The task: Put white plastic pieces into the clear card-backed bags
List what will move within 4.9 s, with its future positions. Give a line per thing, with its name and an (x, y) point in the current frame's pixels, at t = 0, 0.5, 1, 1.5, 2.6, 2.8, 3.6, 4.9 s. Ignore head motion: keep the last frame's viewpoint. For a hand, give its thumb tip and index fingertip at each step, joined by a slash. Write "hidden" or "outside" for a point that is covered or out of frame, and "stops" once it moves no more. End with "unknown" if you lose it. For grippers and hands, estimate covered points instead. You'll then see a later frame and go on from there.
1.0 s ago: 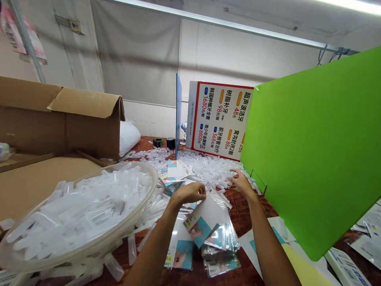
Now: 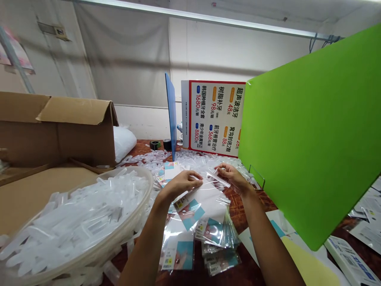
clear card-backed bag: (198, 204) (189, 204) (192, 201) (194, 198) (197, 185) (201, 182) hidden (192, 203)
white plastic piece: (218, 179) (209, 176) (208, 176) (210, 177) hidden hidden hidden hidden
left hand: (204, 183)/(203, 181) (199, 180)/(198, 182) (203, 176)/(199, 183) (208, 171)/(204, 181) (190, 161)/(194, 168) (190, 165)/(192, 168) unknown
right hand: (216, 169)/(218, 170) (213, 171)/(214, 172) (214, 171)/(214, 169) (213, 171)/(213, 169) (223, 192)/(221, 191) (224, 183)/(223, 179) (222, 188)/(219, 186) (209, 172)/(208, 176)

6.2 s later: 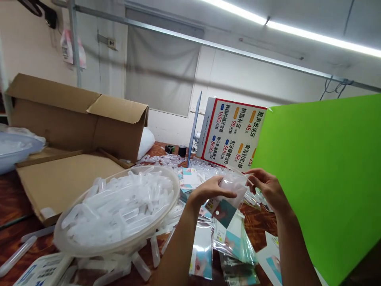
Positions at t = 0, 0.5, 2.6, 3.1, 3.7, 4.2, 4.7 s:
clear card-backed bag: hidden (244, 227) (233, 235) (230, 234) (225, 212) (231, 205) (226, 207)
left hand: (238, 196)/(237, 187) (233, 173)/(232, 187) (239, 219)/(228, 218) (232, 234)/(222, 223) (229, 206)/(223, 206) (239, 195)/(230, 195) (238, 194)/(231, 196)
right hand: (250, 177)/(249, 175) (242, 179)/(242, 182) (279, 196)/(271, 196) (251, 202)/(249, 201) (251, 188)/(247, 186) (255, 182)/(251, 181) (244, 186)/(242, 185)

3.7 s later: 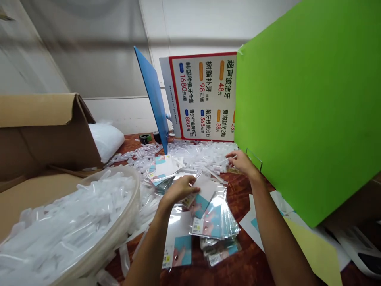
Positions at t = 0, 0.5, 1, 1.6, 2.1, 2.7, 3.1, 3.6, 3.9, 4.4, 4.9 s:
clear card-backed bag: (200, 195) (199, 190) (191, 197) (191, 202) (189, 182) (189, 194) (191, 206) (192, 185) (200, 184) (177, 193) (186, 194)
white plastic piece: hidden (219, 164) (211, 166) (203, 174) hidden hidden hidden hidden hidden hidden hidden
left hand: (202, 189)/(197, 189) (204, 178)/(198, 179) (200, 179)/(198, 180) (203, 180)/(193, 184) (186, 158)/(188, 166) (196, 180)/(191, 183) (197, 189)/(191, 187) (189, 169)/(185, 171) (198, 172)/(196, 164) (185, 188)/(187, 174) (196, 188)/(197, 174)
right hand: (229, 159)/(225, 157) (222, 157)/(221, 156) (210, 165)/(210, 164) (198, 177)/(200, 177) (222, 169)/(218, 168) (208, 163)/(205, 163) (202, 168)/(207, 165) unknown

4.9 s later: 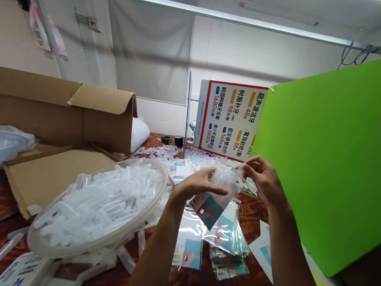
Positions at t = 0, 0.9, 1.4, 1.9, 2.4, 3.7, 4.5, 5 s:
clear card-backed bag: (215, 196) outside hidden hidden hidden hidden hidden hidden
clear card-backed bag: (220, 230) (220, 230) (220, 230) (220, 221) (224, 189) (213, 177) (218, 192) (218, 196)
white plastic piece: hidden hidden hidden hidden hidden hidden (232, 172) (234, 181)
left hand: (229, 193)/(226, 182) (180, 142)/(175, 143) (217, 164)/(211, 171) (218, 211)/(212, 202) (225, 188)/(218, 186) (214, 169)/(214, 170) (223, 189)/(222, 186) (226, 194)/(220, 192)
right hand: (242, 165)/(247, 167) outside (256, 163)/(255, 171) (241, 191)/(239, 189) (238, 173)/(239, 166) (229, 193)/(226, 190) (235, 170)/(231, 166) (241, 181)/(238, 182)

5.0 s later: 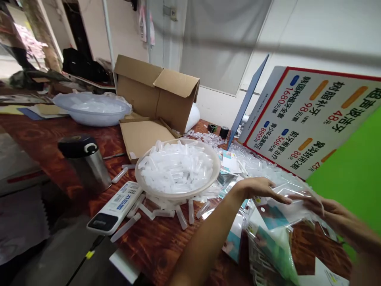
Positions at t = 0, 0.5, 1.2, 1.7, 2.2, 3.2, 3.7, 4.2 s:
clear card-backed bag: (281, 207) (283, 187) (282, 183) (261, 171) (265, 162) (282, 130) hidden hidden
clear card-backed bag: (274, 231) (274, 231) (274, 231) (274, 231) (274, 231) (274, 231) (274, 231) (265, 228)
white plastic piece: hidden hidden hidden (318, 159) (298, 175) hidden hidden hidden
left hand: (298, 210)/(282, 204) (299, 188)/(287, 179) (289, 181)/(280, 172) (265, 175)/(260, 165) unknown

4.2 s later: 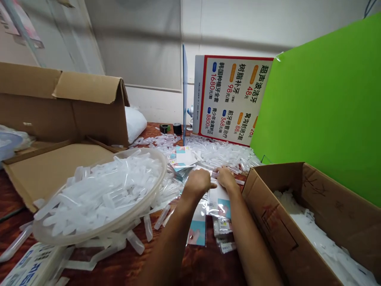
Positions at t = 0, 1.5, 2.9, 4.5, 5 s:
clear card-backed bag: (219, 202) (206, 181) (204, 162) (206, 178) (195, 181)
left hand: (219, 187)/(210, 187) (208, 169)/(196, 171) (205, 154)/(202, 153) (202, 172)/(205, 164) (165, 159)/(182, 148)
right hand: (217, 176)/(214, 173) (224, 153)/(222, 155) unknown

